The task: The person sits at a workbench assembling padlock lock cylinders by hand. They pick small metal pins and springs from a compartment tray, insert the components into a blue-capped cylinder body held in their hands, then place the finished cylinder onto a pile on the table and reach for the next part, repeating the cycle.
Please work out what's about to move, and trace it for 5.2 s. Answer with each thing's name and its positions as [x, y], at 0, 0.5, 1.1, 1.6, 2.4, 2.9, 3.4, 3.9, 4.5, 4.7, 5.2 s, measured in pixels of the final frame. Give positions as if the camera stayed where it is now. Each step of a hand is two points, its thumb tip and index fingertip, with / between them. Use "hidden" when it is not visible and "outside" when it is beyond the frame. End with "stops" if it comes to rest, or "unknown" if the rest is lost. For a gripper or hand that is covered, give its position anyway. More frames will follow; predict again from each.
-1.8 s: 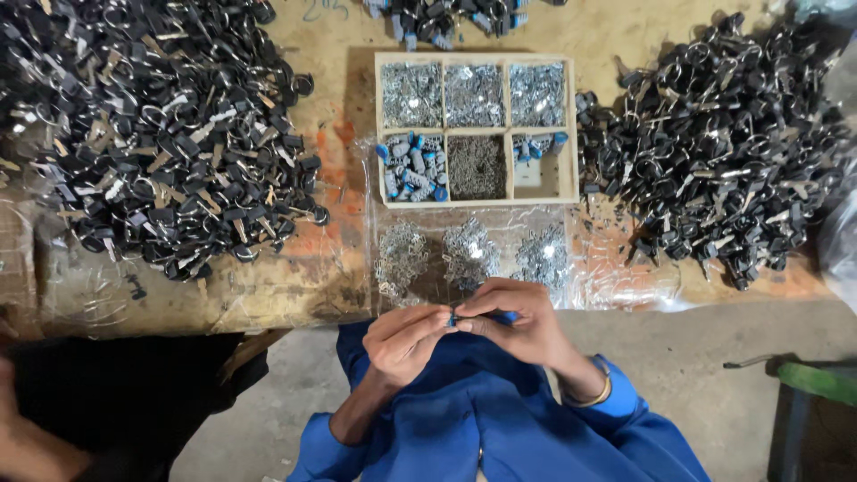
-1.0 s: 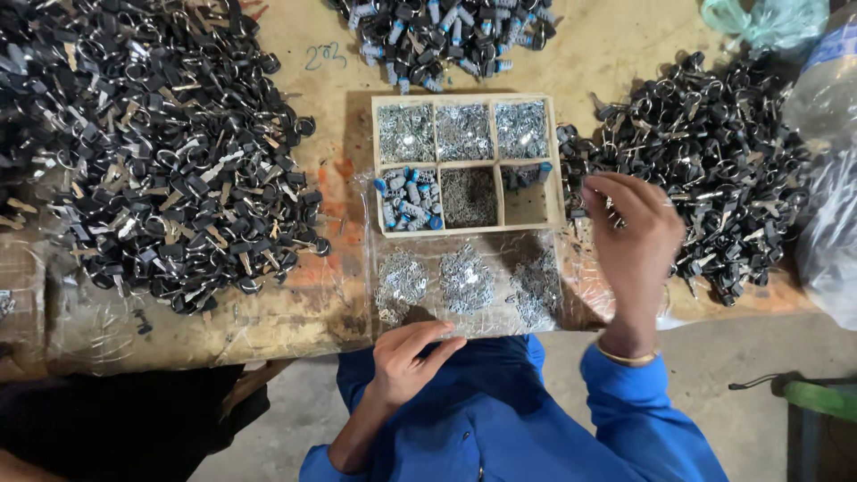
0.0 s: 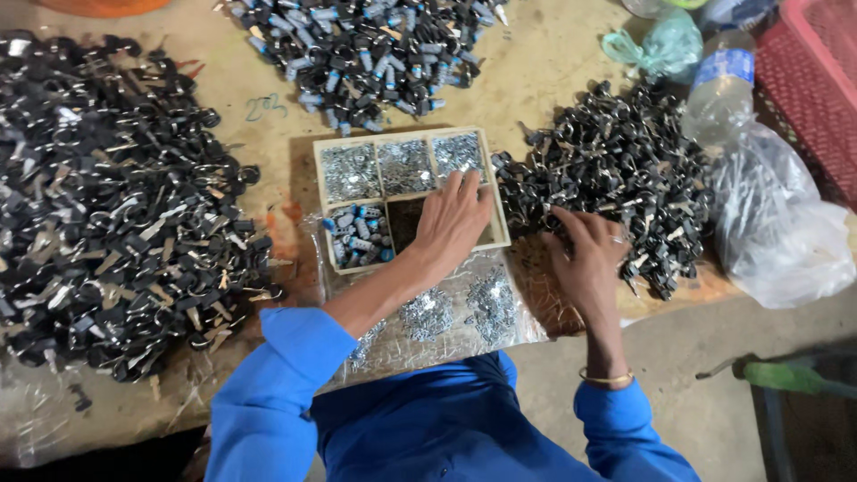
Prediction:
blue-capped lock cylinder: hidden [485, 221] [419, 242] [423, 235] [416, 231] [416, 235] [411, 239] [411, 242] [413, 242] [412, 245] [418, 237]
black-headed keys on a ring: hidden hidden [532, 264] [470, 265] hidden hidden hidden hidden hidden hidden hidden
left hand: [473, 207]/[477, 189] [488, 226]/[487, 214] [418, 252]/[421, 228] [417, 248]/[417, 228] [413, 243]/[409, 226] [411, 248]/[406, 232] stops
right hand: [546, 237]/[554, 212] [518, 233]/[514, 210] [530, 264]/[541, 275] [473, 275]/[479, 256] [434, 218]/[438, 210] [426, 229]/[422, 227] [423, 236]/[421, 227] [424, 242]/[414, 233] [428, 240]/[418, 235] [425, 246]/[415, 242] [439, 241]/[424, 223]

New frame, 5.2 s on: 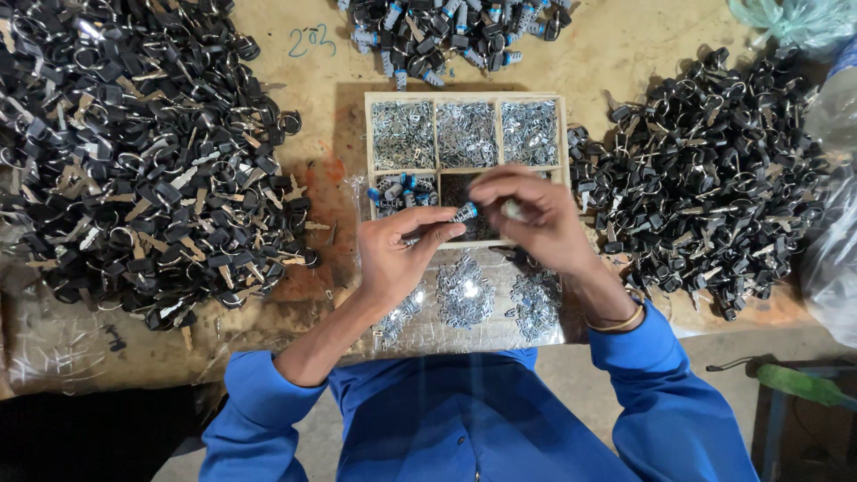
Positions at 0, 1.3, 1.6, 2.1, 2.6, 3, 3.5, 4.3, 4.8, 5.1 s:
right hand: [486, 221]/[473, 200] [474, 216]/[473, 202] [475, 219]/[472, 204] [479, 213]/[475, 201] [477, 218]/[474, 205] [478, 218]/[475, 204] [492, 242]/[471, 209] [481, 236]/[470, 211] [497, 212]/[470, 187] [520, 213]/[521, 195]

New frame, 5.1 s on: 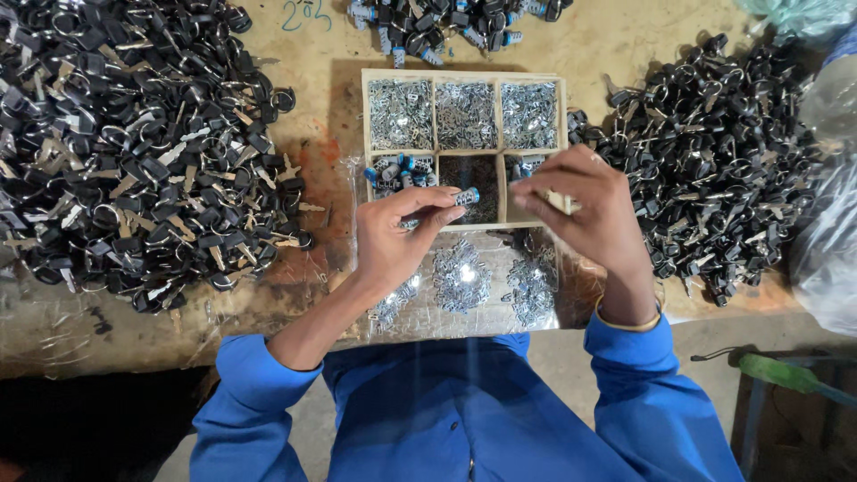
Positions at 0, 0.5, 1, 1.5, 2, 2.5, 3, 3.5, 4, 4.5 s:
blue-capped lock cylinder: [466, 197] [463, 198] [460, 200] [463, 193] [442, 278] [439, 340] [443, 329] stops
left hand: [455, 209]/[451, 198] [455, 208]/[451, 195] [457, 210]/[451, 197] [453, 205]/[450, 191] [428, 291]/[419, 281] [434, 354]/[430, 333] [442, 343]/[435, 324] stops
right hand: [518, 198]/[520, 179] [480, 203]/[479, 189] [475, 202]/[471, 189] [528, 236]/[530, 223] [507, 277]/[512, 264] [478, 346]/[493, 307] [473, 341]/[472, 335] [460, 343]/[469, 333] [463, 336]/[475, 325] [499, 324]/[510, 301]

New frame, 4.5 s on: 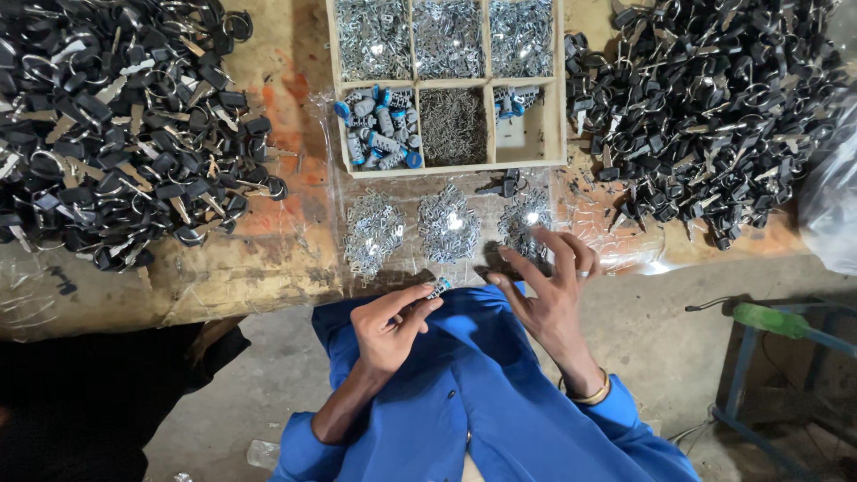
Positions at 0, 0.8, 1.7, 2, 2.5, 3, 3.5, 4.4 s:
blue-capped lock cylinder: [438, 288] [430, 280] [409, 281] [393, 283] [430, 281] stops
left hand: [433, 304]/[427, 285] [431, 294]/[422, 276] [407, 297]/[397, 281] [392, 297]/[381, 281] [432, 299]/[422, 280] stops
right hand: [491, 277]/[502, 253] [461, 290]/[458, 279] [427, 280]/[421, 260] [420, 301]/[421, 279] [455, 284]/[457, 272] [443, 288]/[450, 271] [488, 272]/[500, 246] [473, 297]/[478, 288]

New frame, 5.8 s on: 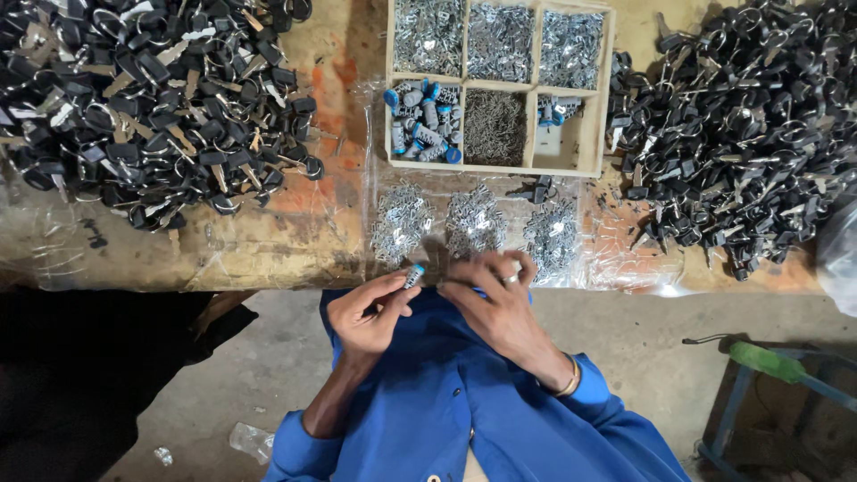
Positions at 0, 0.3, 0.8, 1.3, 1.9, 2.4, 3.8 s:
blue-capped lock cylinder: [414, 276] [440, 279] [443, 280] [429, 278] [441, 275] [448, 277] [453, 283]
black-headed keys on a ring: [536, 190] [536, 190] [536, 190] [536, 190] [536, 190] [536, 190] [508, 268]
left hand: [411, 287]/[403, 273] [430, 291]/[430, 276] [430, 293]/[430, 278] [421, 290]/[415, 276] [438, 291]/[429, 274] [435, 298]/[436, 282] [449, 288]/[446, 274]
right hand: [446, 297]/[442, 282] [468, 284]/[468, 277] [453, 294]/[461, 283] [447, 293]/[452, 271] [460, 284]/[462, 277] [452, 292]/[469, 278] [505, 280]/[507, 261]

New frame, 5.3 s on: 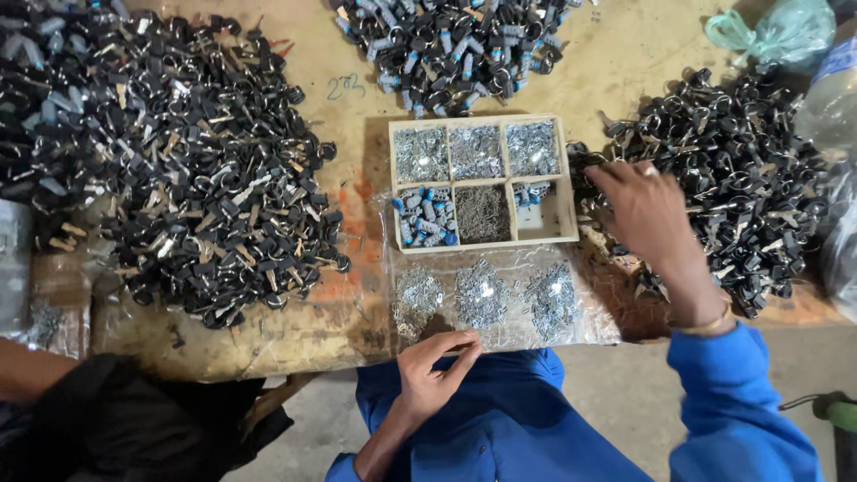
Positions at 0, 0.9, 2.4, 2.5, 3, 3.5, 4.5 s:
black-headed keys on a ring: hidden [610, 272] [526, 261] [526, 261] [526, 261] [526, 261] hidden
left hand: [476, 346]/[470, 334] [517, 231]/[511, 209] [457, 232]/[456, 214] [460, 235]/[460, 213] [462, 239]/[459, 216] [463, 241]/[461, 219] [462, 240]/[460, 223]
right hand: [597, 210]/[590, 166] [587, 264]/[611, 265] [485, 216]/[484, 207] [489, 209]/[487, 199] [485, 225]/[478, 212] [485, 233]/[475, 216] [478, 234]/[470, 217]

